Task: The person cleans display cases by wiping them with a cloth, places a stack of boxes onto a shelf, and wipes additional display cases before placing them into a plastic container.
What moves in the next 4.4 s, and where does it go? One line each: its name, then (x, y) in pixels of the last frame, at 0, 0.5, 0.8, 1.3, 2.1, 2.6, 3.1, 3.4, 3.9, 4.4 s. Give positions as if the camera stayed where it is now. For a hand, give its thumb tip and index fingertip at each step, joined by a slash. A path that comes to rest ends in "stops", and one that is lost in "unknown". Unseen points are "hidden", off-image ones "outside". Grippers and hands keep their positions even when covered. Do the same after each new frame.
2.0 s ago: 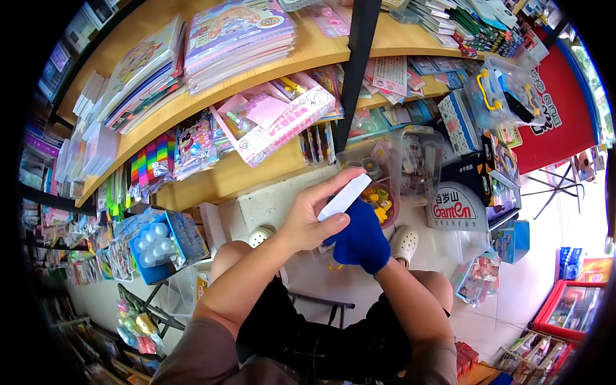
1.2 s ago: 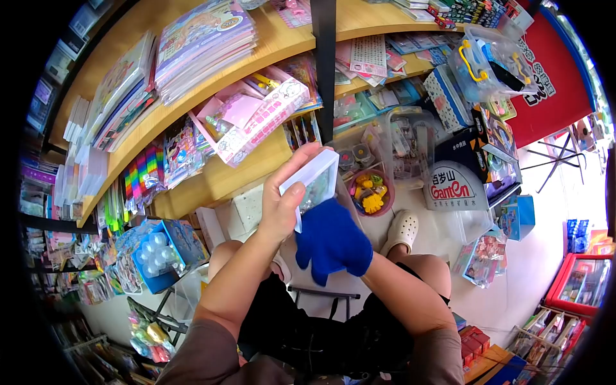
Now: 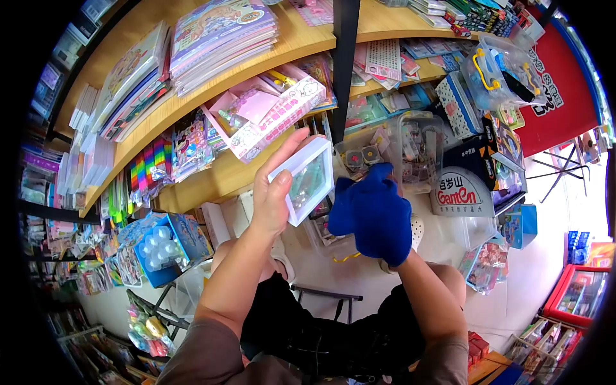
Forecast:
white square display case with green bead bracelet: (304, 181) (319, 187) (314, 171) (310, 174) (328, 185) (330, 187) (330, 193) (319, 187) (333, 199) (339, 198)
blue cleaning cloth: (373, 215) (355, 229) (349, 241) (361, 232) (357, 212) (356, 213) (362, 217) (374, 215) (363, 219) (368, 217)
left hand: (289, 170)/(306, 132) (313, 179)/(321, 141) (292, 158)/(309, 124) (284, 163)/(306, 123) (333, 191)/(337, 149) (337, 188)/(338, 153) (332, 176)/(335, 150) (316, 164)/(324, 141) (334, 179)/(343, 158) (339, 172)/(351, 160)
right hand: (361, 212)/(361, 205) (333, 227)/(327, 211) (327, 251)/(327, 241) (334, 239)/(339, 236) (335, 212)/(336, 208) (334, 219)/(336, 215) (340, 220)/(341, 214) (359, 223)/(355, 214) (349, 227)/(349, 225) (348, 217)/(350, 214)

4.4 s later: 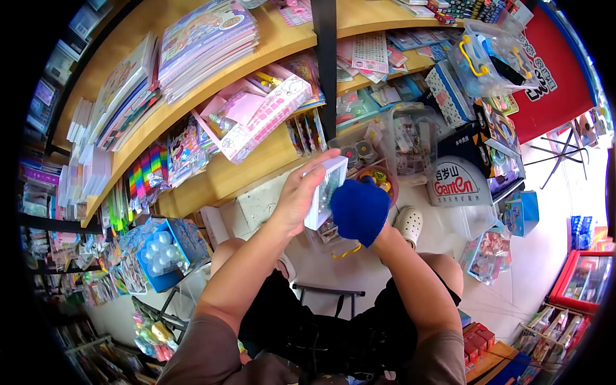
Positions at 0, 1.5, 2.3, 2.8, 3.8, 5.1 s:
white square display case with green bead bracelet: (326, 192) (320, 197) (323, 208) (322, 206) (317, 197) (319, 197)
blue cleaning cloth: (360, 210) (357, 207) (350, 178) (385, 183) (354, 214) (356, 213)
left hand: (323, 165)/(337, 153) (312, 164)/(329, 156) (315, 169)/(340, 169) (300, 166)/(334, 166) (315, 173)/(323, 153) (320, 194)/(333, 153)
right hand: (340, 211)/(341, 208) (329, 206)/(336, 183) (342, 163)/(337, 156) (356, 180)/(370, 171) (325, 205)/(323, 187) (334, 205)/(338, 195)

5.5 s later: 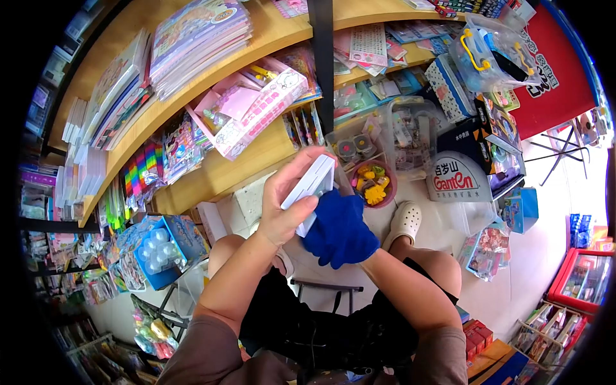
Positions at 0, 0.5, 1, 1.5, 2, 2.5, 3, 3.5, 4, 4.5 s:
white square display case with green bead bracelet: (310, 191) (315, 188) (273, 174) (297, 180) (302, 178) (308, 182) (307, 184) (315, 179) (325, 186) (326, 182)
blue cleaning cloth: (340, 229) (331, 244) (363, 212) (356, 205) (330, 227) (356, 195) (340, 222) (334, 232) (348, 218) (337, 234)
left hand: (315, 198)/(321, 149) (320, 201)/(325, 146) (267, 183)/(277, 123) (301, 191)/(306, 135) (309, 193)/(311, 138) (315, 186)/(316, 135) (305, 192)/(311, 136) (313, 195)/(315, 128) (327, 214)/(335, 150) (329, 211)/(329, 144)
right hand: (314, 204)/(313, 209) (297, 244)/(294, 220) (339, 211)/(340, 198) (319, 201)/(317, 197) (293, 222)/(296, 202) (325, 184)/(335, 180) (307, 224)/(317, 207) (305, 226)/(305, 212) (316, 213)/(322, 194) (302, 231)/(302, 208)

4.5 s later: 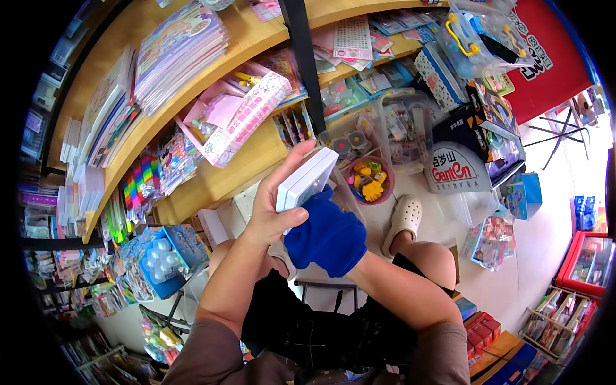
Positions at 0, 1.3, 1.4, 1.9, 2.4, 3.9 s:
white square display case with green bead bracelet: (306, 184) (286, 171) (287, 171) (282, 163) (290, 167) hidden
blue cleaning cloth: (325, 235) (334, 216) (327, 224) (328, 234) (349, 223) (320, 200)
left hand: (308, 214)/(309, 145) (281, 183)/(290, 130) (281, 176)/(289, 130) (249, 154)/(289, 120) (241, 136)/(302, 124) (275, 159)/(313, 159)
right hand: (290, 234)/(289, 211) (323, 196)/(326, 184) (316, 205)/(320, 193) (311, 234)/(308, 222) (324, 236)/(321, 222) (295, 206)/(300, 192)

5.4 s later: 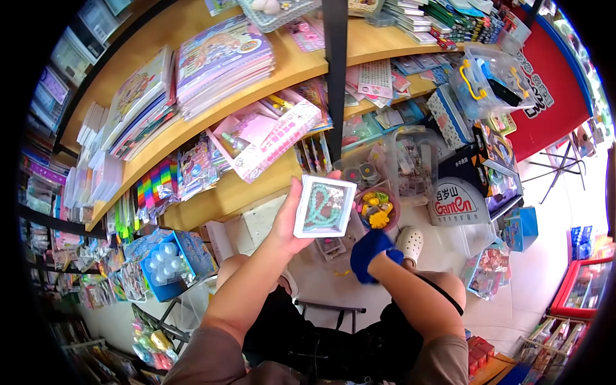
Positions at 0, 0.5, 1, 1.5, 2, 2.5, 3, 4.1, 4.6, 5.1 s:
white square display case with green bead bracelet: (324, 207) (320, 200) (324, 201) (350, 225) (344, 205) (352, 220) (346, 211) (360, 230) (354, 222) (351, 233)
blue cleaning cloth: (372, 253) (368, 249) (347, 199) (357, 207) (375, 201) (374, 214) (357, 224) (367, 196) (391, 195) (365, 203)
left hand: (289, 174)/(338, 174) (281, 173)/(329, 174) (313, 179)/(335, 179) (359, 211)/(356, 198) (360, 234)/(338, 174) (359, 263)/(349, 178) (355, 247)/(342, 174) (370, 256)/(349, 182) (360, 261)/(345, 181) (351, 228)/(354, 196)
right hand: (352, 258)/(357, 234) (369, 238)/(371, 236) (352, 211)/(350, 196) (373, 178)/(375, 177) (376, 193)/(371, 186) (366, 193)/(369, 191) (353, 224)/(356, 212) (365, 193)/(373, 178) (394, 177)/(403, 168) (370, 185)/(370, 178)

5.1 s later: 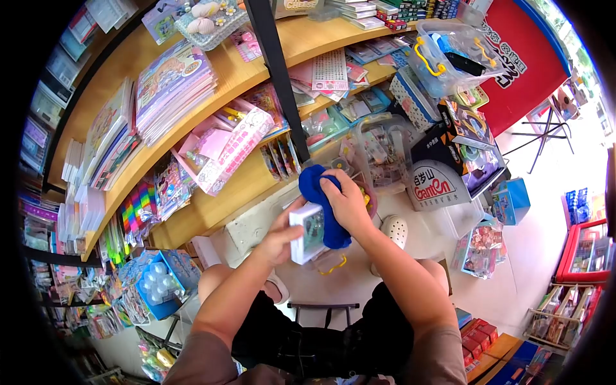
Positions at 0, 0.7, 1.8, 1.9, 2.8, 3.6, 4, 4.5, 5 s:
white square display case with green bead bracelet: (308, 232) (303, 221) (272, 196) (274, 194) (251, 186) (309, 226) (299, 217) (286, 211) (282, 208)
blue cleaning cloth: (322, 200) (307, 185) (285, 218) (288, 210) (321, 256) (323, 193) (339, 209) (337, 206) (310, 229)
left hand: (303, 227)/(311, 194) (282, 196)/(309, 198) (241, 180)/(271, 168) (248, 179)/(276, 169) (215, 166)/(257, 154) (286, 186)/(320, 194) (286, 191)/(311, 196) (266, 182)/(296, 177) (274, 197)/(288, 172)
right hand: (324, 181)/(325, 174) (310, 171)/(315, 164) (283, 211)/(296, 196) (287, 204)/(300, 190) (306, 247)/(307, 236) (307, 205)/(306, 189) (317, 203)/(319, 193) (328, 189)/(334, 182) (298, 211)/(308, 210)

